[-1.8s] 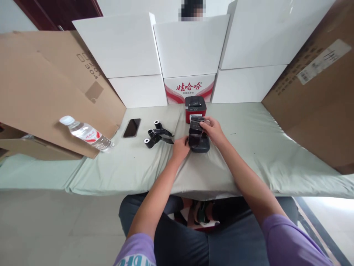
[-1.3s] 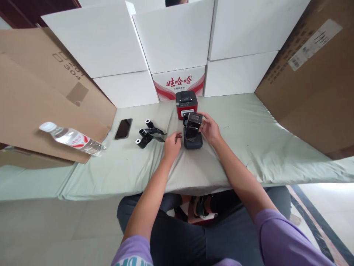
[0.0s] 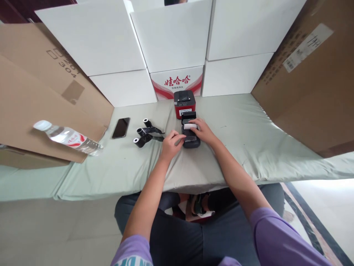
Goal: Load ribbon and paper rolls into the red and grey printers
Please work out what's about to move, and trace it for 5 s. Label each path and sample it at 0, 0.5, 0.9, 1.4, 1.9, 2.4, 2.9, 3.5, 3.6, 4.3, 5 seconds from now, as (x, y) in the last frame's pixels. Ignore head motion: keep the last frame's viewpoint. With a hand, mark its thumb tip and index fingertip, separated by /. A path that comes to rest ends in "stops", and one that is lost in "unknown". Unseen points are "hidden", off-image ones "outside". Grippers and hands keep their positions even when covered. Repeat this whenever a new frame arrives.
small grey printer: (191, 136) (191, 136) (191, 134) (191, 136) (191, 136) (191, 137) (189, 134) (214, 108) (214, 108) (216, 110) (216, 110)
red printer with black lid: (185, 103) (185, 103) (185, 103) (185, 103) (185, 103) (185, 103) (185, 103) (185, 103) (185, 103) (185, 104) (191, 129)
left hand: (182, 137)/(186, 137) (183, 140)/(187, 139) (183, 139)/(187, 138) (180, 135)/(182, 129) (178, 139)/(184, 128) (178, 140)/(184, 129) (177, 139)/(177, 125) (179, 139)/(180, 125) (179, 139)/(180, 125) unknown
right hand: (190, 128)/(187, 123) (191, 130)/(188, 127) (194, 125)/(188, 126) (197, 121)/(196, 117) (192, 128)/(190, 121) (193, 126)/(192, 119) (182, 144)/(198, 127) (207, 118)/(222, 106) (207, 117)/(222, 106) (185, 108)/(192, 99) (190, 141)/(199, 124)

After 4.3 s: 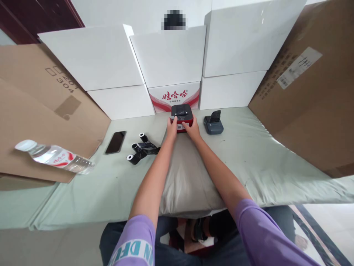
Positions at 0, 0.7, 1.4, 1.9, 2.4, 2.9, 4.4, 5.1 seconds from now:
red printer with black lid: (182, 117) (187, 146) stops
white roll with black paper tail: hidden hidden hidden (186, 141) (186, 141) (188, 146) (144, 113) (147, 131)
right hand: (182, 122)/(190, 113) (188, 158)/(197, 140) (199, 142)/(199, 131) (202, 141)/(201, 131) (205, 137)/(202, 132) (203, 138)/(201, 134) (200, 139)/(199, 136) (200, 138)/(199, 137)

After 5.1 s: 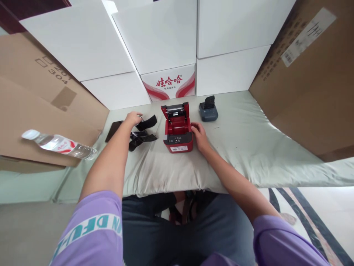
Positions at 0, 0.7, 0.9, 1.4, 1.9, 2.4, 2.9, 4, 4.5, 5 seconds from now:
red printer with black lid: (178, 133) (178, 133) (178, 134) (179, 135) (179, 135) (178, 135) (179, 133) (177, 135) (175, 104) (176, 107)
black ribbon roll with white end: (132, 146) (128, 147) (131, 141) (179, 135) (176, 131) (177, 136) (177, 136) hidden hidden hidden
left hand: (143, 122)/(143, 118) (133, 148)/(130, 146) (133, 139)/(130, 134) (175, 129)/(175, 129) (175, 130)/(178, 129) (162, 110)/(162, 107) (167, 124)/(164, 124) (169, 137)/(170, 129) (166, 104)/(166, 98) (168, 109)/(169, 104)
right hand: (192, 126)/(191, 125) (191, 126)/(191, 125) (191, 126)/(191, 125) (191, 126)/(191, 125) (191, 126)/(191, 124) (191, 126)/(191, 124) (193, 124)/(191, 123) (182, 148)/(187, 129) (174, 112)/(179, 99) (189, 111)/(191, 108)

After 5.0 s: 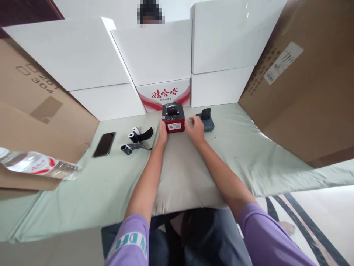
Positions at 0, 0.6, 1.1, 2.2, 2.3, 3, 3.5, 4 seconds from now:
small grey printer: (206, 123) (197, 127) (180, 144) (174, 152) stops
left hand: (165, 120)/(165, 115) (176, 144)/(175, 132) (171, 149)/(174, 137) (162, 157)/(170, 148) (162, 157)/(169, 147) (160, 154)/(168, 145) (164, 153)/(168, 143) (165, 153)/(169, 144)
right hand: (186, 122)/(188, 119) (191, 136)/(205, 120) (174, 156)/(188, 133) (167, 157)/(181, 136) (167, 157)/(180, 136) (184, 143)/(183, 135) (188, 140)/(184, 134) (186, 139)/(183, 136)

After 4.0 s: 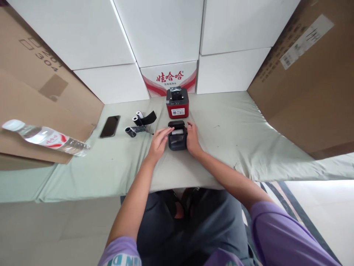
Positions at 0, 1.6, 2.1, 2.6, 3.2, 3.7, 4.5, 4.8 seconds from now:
white roll with black paper tail: (178, 132) (168, 123) (138, 102) (142, 105) (146, 109) (143, 109) stops
left hand: (167, 136)/(172, 128) (166, 126)/(165, 120) (142, 95)/(137, 100) unknown
right hand: (189, 124)/(186, 122) (186, 125)/(184, 123) (185, 125)/(184, 123) (184, 125)/(184, 124) (183, 125)/(183, 122) (184, 125)/(184, 121) (182, 128)/(180, 123) (182, 128)/(180, 123)

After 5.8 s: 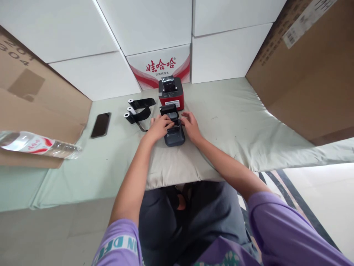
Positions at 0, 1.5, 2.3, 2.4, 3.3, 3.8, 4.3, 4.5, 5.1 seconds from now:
small grey printer: (174, 131) (174, 134) (197, 103) (202, 97) (202, 100) stops
red printer with black lid: (171, 93) (171, 93) (171, 93) (171, 93) (171, 94) (175, 121) (177, 128) stops
right hand: (180, 116)/(181, 114) (176, 123)/(174, 115) (188, 114)/(210, 97) (193, 106)/(214, 90) (171, 102)/(178, 91) (181, 135)/(185, 117) (196, 122)/(199, 112) (195, 122)/(196, 115) (198, 121)/(195, 118)

